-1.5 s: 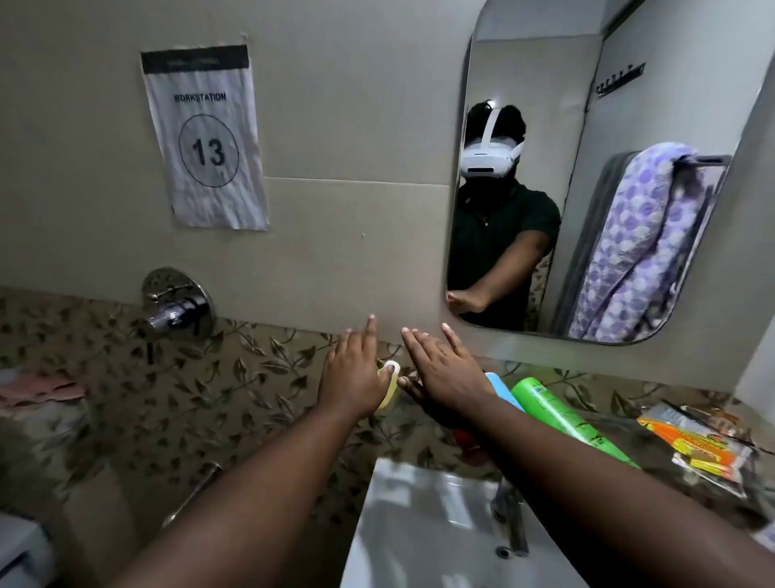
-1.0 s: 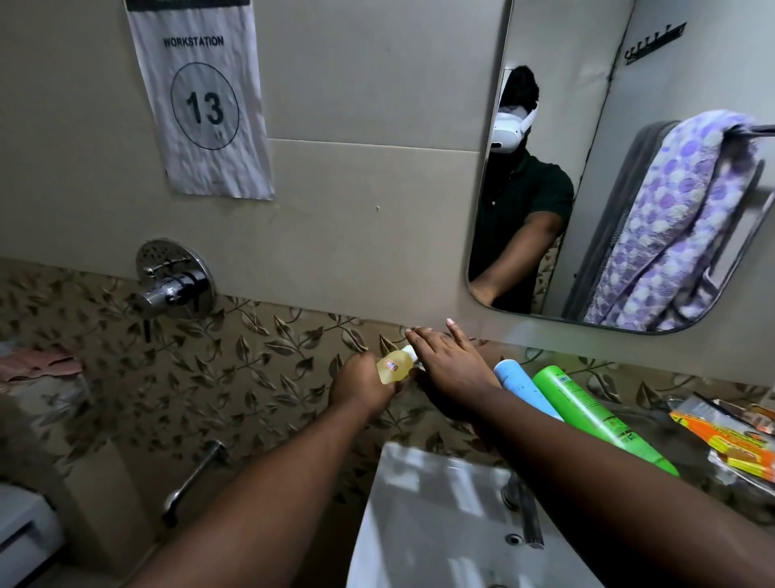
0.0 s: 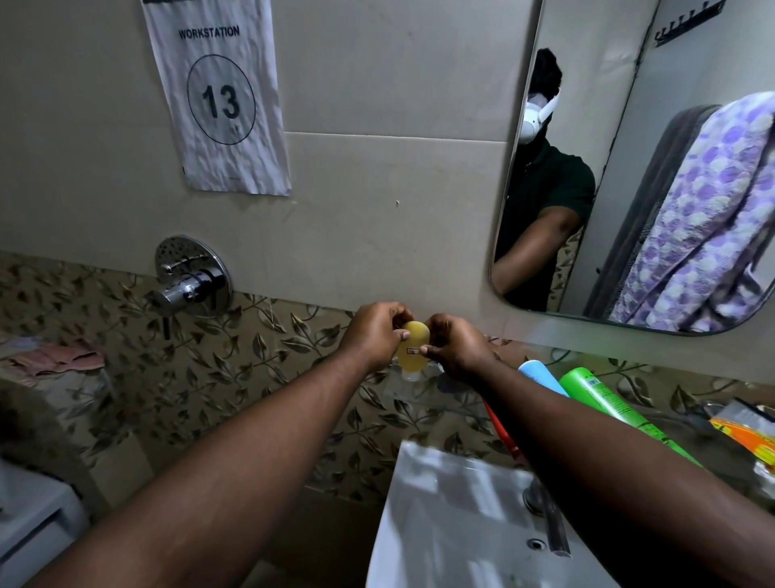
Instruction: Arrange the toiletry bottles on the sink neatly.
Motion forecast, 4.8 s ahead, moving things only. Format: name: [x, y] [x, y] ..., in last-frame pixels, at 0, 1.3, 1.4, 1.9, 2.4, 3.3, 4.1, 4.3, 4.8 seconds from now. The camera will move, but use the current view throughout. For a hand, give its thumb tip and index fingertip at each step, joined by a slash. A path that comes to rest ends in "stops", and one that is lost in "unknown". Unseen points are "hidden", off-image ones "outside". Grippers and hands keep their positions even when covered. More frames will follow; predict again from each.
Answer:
small blue-grey squeeze bottle: hidden [449, 344] [454, 343] [457, 362] [463, 375] [455, 357] stops
left hand: [407, 331]/[410, 317] [413, 323]/[417, 305] [428, 326]/[429, 309] [465, 330]/[453, 326] [471, 336]/[464, 328] [450, 330]/[463, 328] [413, 334]/[434, 326] [414, 332]/[436, 324] [435, 332]/[447, 302]
right hand: [419, 350]/[422, 335] [450, 353]/[463, 350] [452, 352]/[462, 348] [451, 361]/[462, 350] [453, 375]/[466, 340] [447, 365]/[466, 348] [454, 350]/[456, 337] [455, 348]/[455, 335] [483, 359]/[481, 337]

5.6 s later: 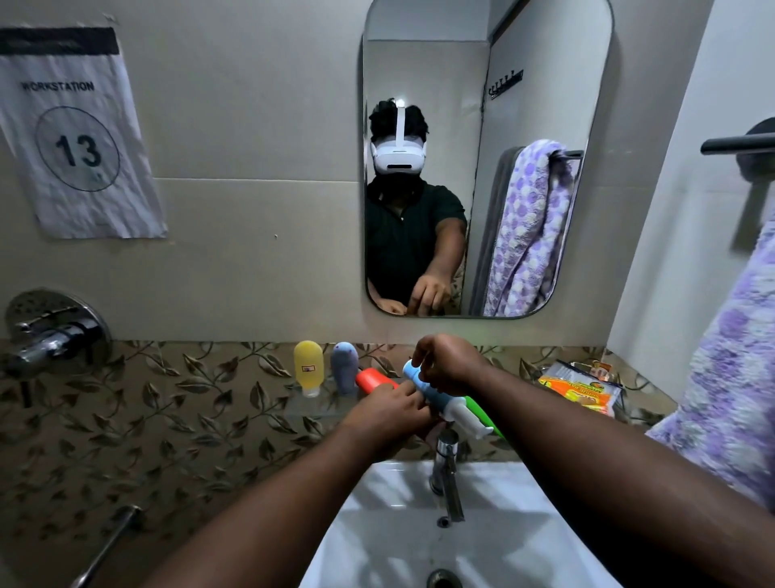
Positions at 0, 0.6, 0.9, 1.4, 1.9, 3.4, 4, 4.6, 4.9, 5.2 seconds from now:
red shampoo bottle: [380, 387] [379, 388] [379, 386] [411, 342] [385, 358] [381, 354] [388, 337] stops
light blue bottle with white pump: [436, 394] [435, 389] [437, 389] [428, 386] [428, 386] [428, 386] [430, 380] [468, 362] [442, 362] [438, 364]
green pump bottle: [482, 416] [482, 416] [482, 416] [482, 416] [482, 416] [482, 416] [505, 410] [497, 401] stops
left hand: [406, 430]/[425, 415] [413, 432]/[434, 419] [413, 415]/[420, 413] [412, 357]/[405, 338] [414, 330]/[397, 299] [395, 322]/[404, 301] [447, 408]/[467, 397] [461, 378]/[468, 351] [460, 354]/[447, 334] [456, 341]/[436, 320]
right hand: [424, 377]/[416, 366] [433, 371]/[422, 371] [439, 368]/[428, 369] [429, 367]/[415, 348] [395, 352]/[394, 328] [439, 371]/[430, 350] [487, 402]/[472, 389] [481, 323]/[467, 345] [476, 323]/[454, 333] [454, 362]/[444, 341]

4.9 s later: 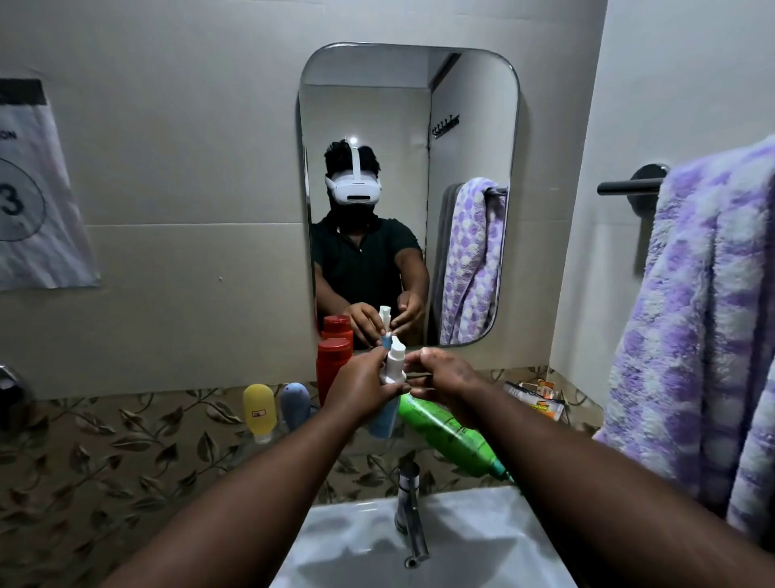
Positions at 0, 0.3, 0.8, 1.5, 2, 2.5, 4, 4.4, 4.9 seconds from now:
green pump bottle: [451, 435] [451, 435] [451, 435] [451, 435] [451, 435] [449, 426] [470, 389] [448, 369] [444, 367]
left hand: [410, 386]/[397, 367] [406, 373]/[386, 353] [404, 367]/[383, 352] [395, 362]/[379, 345] [399, 381]/[409, 328] [431, 446]/[439, 422] [478, 393]/[470, 376] [460, 375]/[446, 360] [457, 382]/[438, 362]
right hand: [423, 354]/[404, 365] [406, 393]/[396, 373] [388, 397]/[388, 370] [386, 381]/[396, 369] [406, 406]/[418, 365] [446, 436]/[456, 408] [460, 377]/[469, 365] [451, 370]/[443, 355] [448, 384]/[455, 363]

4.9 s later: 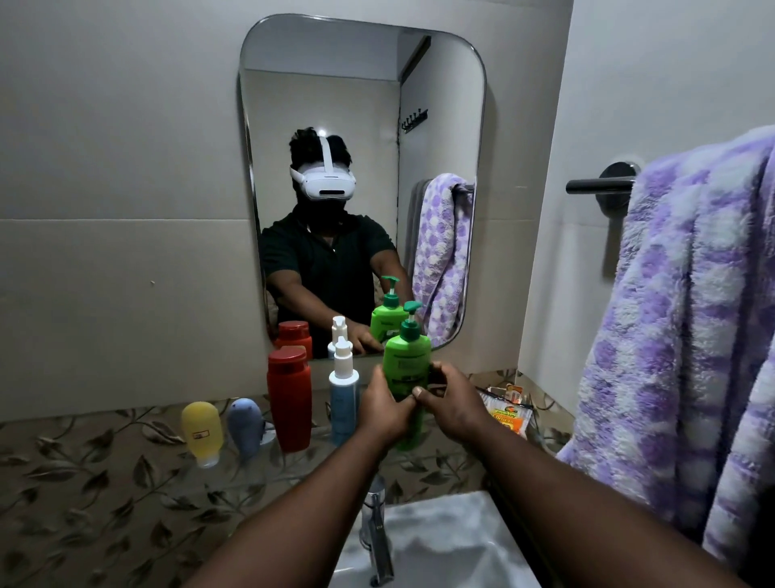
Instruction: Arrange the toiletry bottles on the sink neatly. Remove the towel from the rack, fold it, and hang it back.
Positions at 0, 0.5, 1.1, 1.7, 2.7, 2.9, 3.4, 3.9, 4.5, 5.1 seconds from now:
purple and white dotted towel: [684, 346] [684, 346] [684, 346] [684, 346] [762, 555] outside [759, 451] outside hidden hidden
left hand: [422, 393]/[402, 371] [408, 415]/[395, 392] [403, 433]/[373, 395] [415, 425]/[410, 414] [725, 347]/[639, 254] [766, 356]/[681, 277] [765, 529]/outside outside/[728, 291] unknown
right hand: [413, 395]/[420, 372] [402, 398]/[411, 380] [403, 417]/[421, 394] [399, 425]/[421, 406] [704, 343]/[687, 308] outside outside outside unknown

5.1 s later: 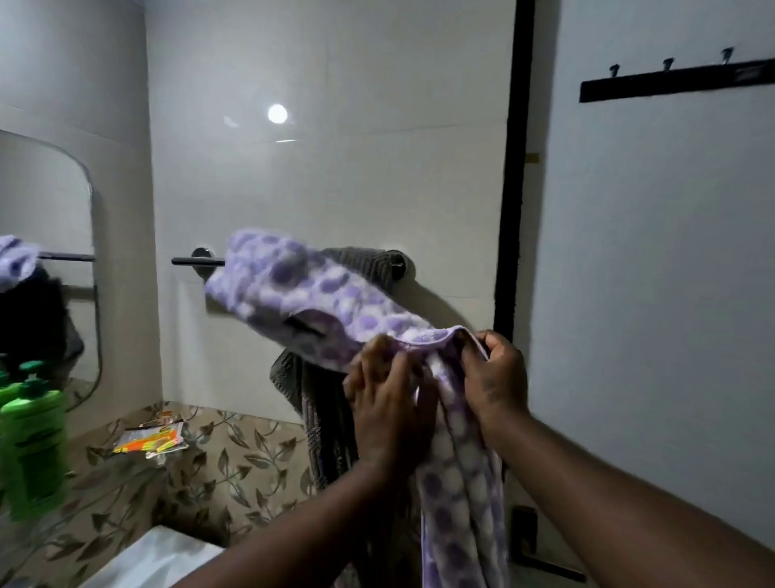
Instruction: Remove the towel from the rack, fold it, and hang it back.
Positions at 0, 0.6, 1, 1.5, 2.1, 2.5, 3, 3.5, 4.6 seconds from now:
purple and white dotted towel: [406, 352] [483, 446] [486, 441] [495, 426] [502, 427] [494, 444] [501, 444] [496, 437] [471, 427]
left hand: [430, 379]/[411, 360] [443, 354]/[434, 361] [465, 337]/[457, 348] [465, 345]/[450, 354] [425, 324]/[431, 331] [533, 319]/[511, 318] [482, 316]/[484, 312] [496, 312]/[479, 318] [467, 302]/[468, 305]
right hand: [462, 328]/[469, 358] [511, 304]/[529, 331] [497, 327]/[501, 307] [550, 298]/[561, 317] [580, 309]/[590, 329] [527, 317]/[525, 326] [512, 323]/[519, 319] [506, 319]/[516, 328] [514, 338]/[514, 355]

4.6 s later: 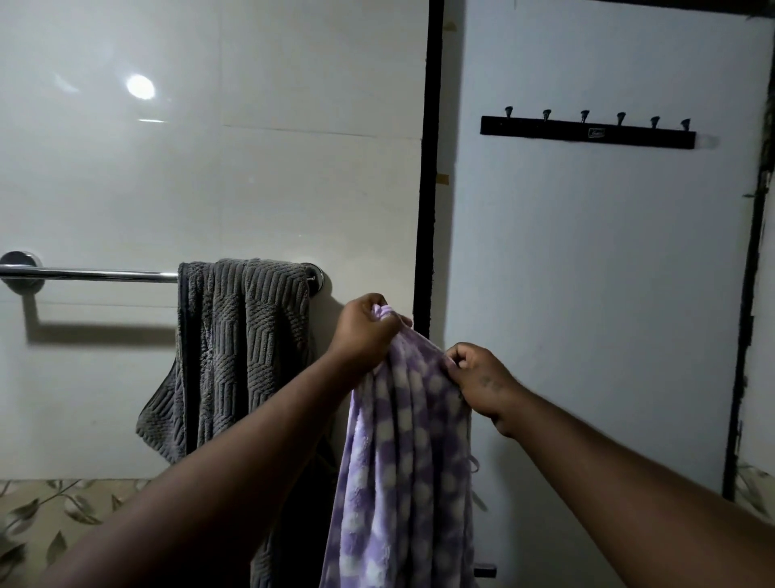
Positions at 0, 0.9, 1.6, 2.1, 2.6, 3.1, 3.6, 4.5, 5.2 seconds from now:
purple and white dotted towel: [403, 455] [408, 468] [392, 469] [401, 468] [403, 470] [396, 469] [395, 477] [378, 472] [367, 483]
left hand: [393, 321]/[394, 324] [419, 347]/[410, 345] [426, 338]/[404, 341] [427, 339]/[406, 344] [383, 323]/[386, 316] [410, 324]/[392, 342] [414, 351]/[408, 357] [391, 333]/[380, 341] [398, 341]/[385, 349]
right hand: [439, 355]/[439, 372] [425, 332]/[427, 334] [428, 351]/[431, 355] [427, 346]/[422, 342] [421, 371]/[426, 376] [448, 363]/[451, 364] [419, 354]/[430, 356] [461, 380]/[456, 377] [432, 390]/[428, 380]

